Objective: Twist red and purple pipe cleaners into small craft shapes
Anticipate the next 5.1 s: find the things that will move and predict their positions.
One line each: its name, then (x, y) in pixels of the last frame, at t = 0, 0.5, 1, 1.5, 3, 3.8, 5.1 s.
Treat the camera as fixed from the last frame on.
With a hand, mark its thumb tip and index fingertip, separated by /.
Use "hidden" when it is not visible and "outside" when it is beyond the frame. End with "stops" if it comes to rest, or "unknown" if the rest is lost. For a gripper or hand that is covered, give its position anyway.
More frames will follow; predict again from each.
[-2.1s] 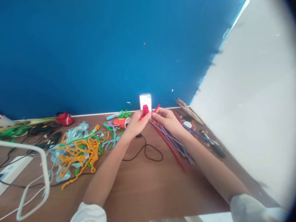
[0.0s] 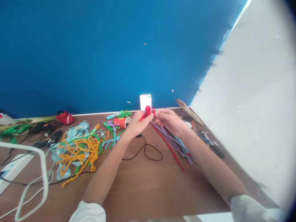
red pipe cleaner craft: (148, 112) (144, 109) (148, 113) (145, 111) stops

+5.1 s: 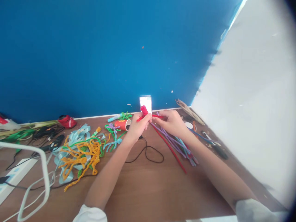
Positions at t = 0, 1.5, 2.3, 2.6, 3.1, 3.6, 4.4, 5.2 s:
left hand: (152, 114)/(150, 122) (154, 114)/(151, 123) (155, 114)/(153, 124) (155, 114)/(152, 123) (156, 115)/(154, 125) (156, 114)/(153, 124) (156, 116)/(155, 126) (153, 113)/(152, 123)
right hand: (153, 118)/(158, 124) (157, 115)/(158, 115) (159, 113)/(159, 116) (156, 120)/(152, 112) (156, 121)/(156, 123) (154, 118)/(152, 116) (158, 113)/(157, 112) (157, 114)/(156, 108)

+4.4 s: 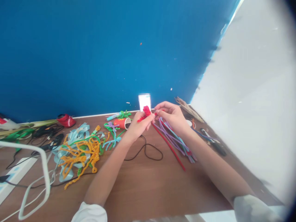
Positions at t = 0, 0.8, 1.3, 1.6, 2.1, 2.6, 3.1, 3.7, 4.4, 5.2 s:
red pipe cleaner craft: (147, 112) (142, 109) (143, 110) (142, 109) (149, 119) (142, 119) (138, 111) (146, 121) (145, 116) (140, 113)
left hand: (154, 114)/(153, 124) (151, 111)/(150, 121) (151, 112)/(149, 121) (153, 111)/(151, 122) (153, 118)/(154, 120) (153, 117)/(151, 124) (150, 112)/(148, 118) stops
right hand: (156, 111)/(155, 110) (155, 112)/(154, 106) (156, 111)/(154, 113) (161, 115)/(154, 115) (155, 111)/(157, 121) (155, 121)/(158, 125) (154, 114)/(155, 117) (153, 114)/(157, 121) (154, 114)/(155, 113) (156, 112)/(153, 115)

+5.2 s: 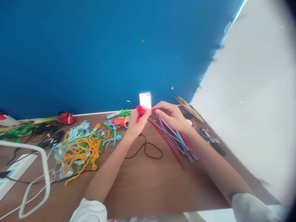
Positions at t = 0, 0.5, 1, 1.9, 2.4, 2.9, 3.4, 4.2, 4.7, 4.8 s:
red pipe cleaner craft: (141, 112) (147, 115) (141, 111) (148, 121) (141, 114) (146, 117) (139, 110) (150, 118) stops
left hand: (152, 109)/(151, 117) (154, 115)/(150, 121) (154, 111)/(151, 117) (156, 117)/(156, 120) (156, 111)/(154, 120) (156, 113)/(156, 119) (154, 113)/(151, 120) (153, 115)/(155, 114) stops
right hand: (157, 110)/(153, 113) (155, 115)/(157, 117) (157, 113)/(158, 116) (159, 112)/(157, 114) (158, 111)/(159, 111) (157, 110)/(157, 113) (156, 114)/(154, 115) (157, 112)/(158, 116) stops

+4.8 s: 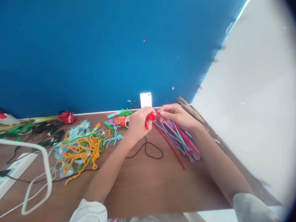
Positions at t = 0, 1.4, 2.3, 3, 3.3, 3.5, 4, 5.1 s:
red pipe cleaner craft: (151, 117) (145, 113) (140, 109) (141, 109) (140, 109) (142, 110) (142, 114) (142, 110)
left hand: (153, 115)/(155, 117) (152, 119)/(148, 125) (154, 112)/(149, 117) (153, 110)/(151, 116) (153, 112)/(147, 117) (154, 112)/(150, 118) (156, 114)/(155, 119) (153, 112)/(148, 119)
right hand: (161, 114)/(159, 118) (155, 119)/(158, 122) (157, 114)/(156, 113) (157, 111)/(156, 113) (156, 116)/(154, 116) (156, 112)/(156, 116) (158, 112)/(160, 117) (156, 114)/(155, 116)

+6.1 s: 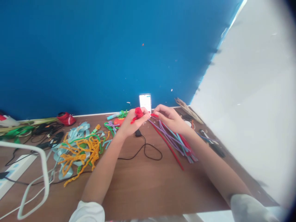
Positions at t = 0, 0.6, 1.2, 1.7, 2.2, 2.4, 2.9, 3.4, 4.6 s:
red pipe cleaner craft: (139, 113) (138, 110) (144, 115) (149, 119) (146, 115) (148, 116) (148, 117) (145, 118) (138, 111)
left hand: (151, 114)/(148, 121) (152, 112)/(150, 118) (154, 113)/(150, 120) (153, 119)/(151, 123) (153, 117)/(153, 121) (148, 117)/(153, 120) (145, 122)/(152, 120) (155, 121)/(155, 123) (154, 110)/(149, 118)
right hand: (155, 113)/(155, 117) (156, 113)/(154, 114) (155, 114)/(158, 121) (160, 108)/(161, 113) (156, 115)/(156, 120) (156, 117)/(160, 123) (158, 118)/(157, 121) (159, 118)/(162, 122) (155, 112)/(157, 117)

